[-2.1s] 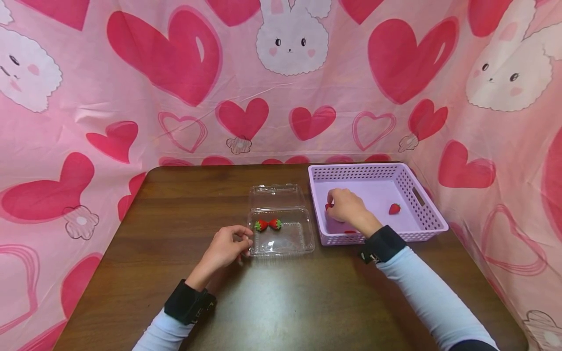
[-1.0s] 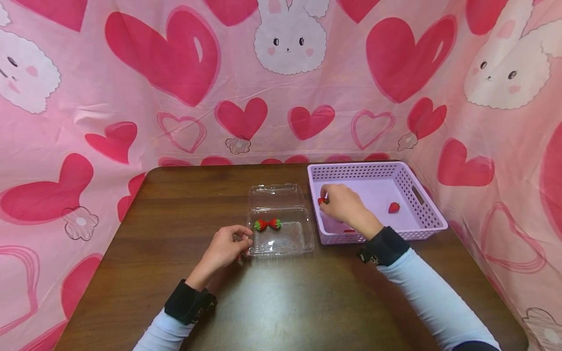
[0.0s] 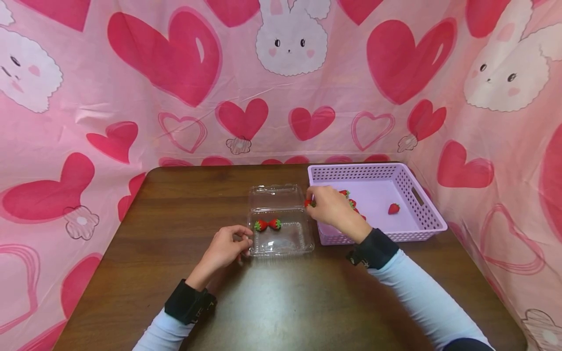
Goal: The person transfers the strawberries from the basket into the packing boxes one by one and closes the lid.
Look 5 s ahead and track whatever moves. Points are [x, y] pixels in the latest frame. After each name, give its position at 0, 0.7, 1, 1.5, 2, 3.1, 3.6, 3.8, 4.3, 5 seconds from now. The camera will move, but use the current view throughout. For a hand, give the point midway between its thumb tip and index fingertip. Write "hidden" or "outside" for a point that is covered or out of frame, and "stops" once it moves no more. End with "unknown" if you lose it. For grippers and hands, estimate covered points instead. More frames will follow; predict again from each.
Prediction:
red strawberry: [308, 203] [300, 208] [297, 211] [294, 213] [289, 216] [285, 222] stops
right hand: [308, 206] [298, 213] [295, 216] [292, 219] [288, 222] [285, 227] [283, 228] [284, 228] [287, 227] [293, 220]

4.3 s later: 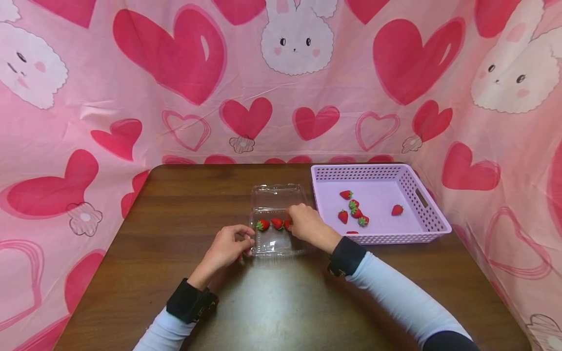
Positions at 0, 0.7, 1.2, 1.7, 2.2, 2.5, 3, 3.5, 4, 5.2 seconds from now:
right hand: [289, 227] [296, 220] [299, 216] [306, 212] [314, 209] [325, 207] [334, 211] [342, 219] [346, 225] [351, 232]

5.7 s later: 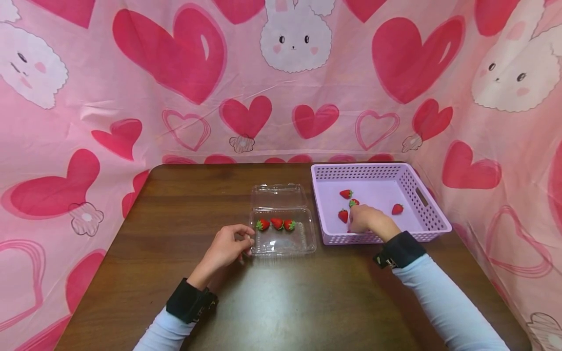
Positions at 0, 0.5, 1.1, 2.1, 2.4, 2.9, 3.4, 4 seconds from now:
red strawberry: [353, 232] [353, 230] hidden [337, 210] [335, 208] [329, 207] [322, 207] [312, 211]
right hand: [354, 232] [352, 232] [346, 224] [339, 214] [336, 213] [330, 211] [323, 212] [311, 217]

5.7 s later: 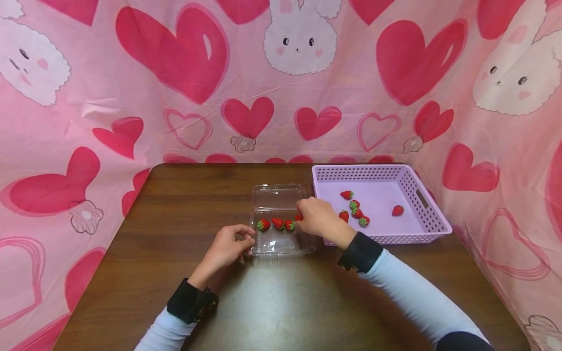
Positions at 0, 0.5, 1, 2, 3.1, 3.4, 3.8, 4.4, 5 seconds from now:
right hand: [298, 224] [297, 225] [296, 226] [296, 221] [320, 207] [327, 206] [333, 208] [338, 211] [343, 213]

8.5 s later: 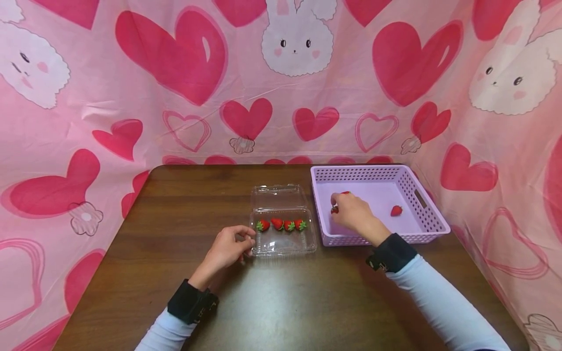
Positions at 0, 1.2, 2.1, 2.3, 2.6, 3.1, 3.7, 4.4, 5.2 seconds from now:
red strawberry: [335, 210] [329, 205] [316, 205] [313, 207] [308, 209] [301, 212] [293, 216] [282, 221] [268, 223]
right hand: [334, 212] [326, 206] [314, 205] [309, 207] [304, 208] [297, 214] [290, 219] [278, 224] [266, 228]

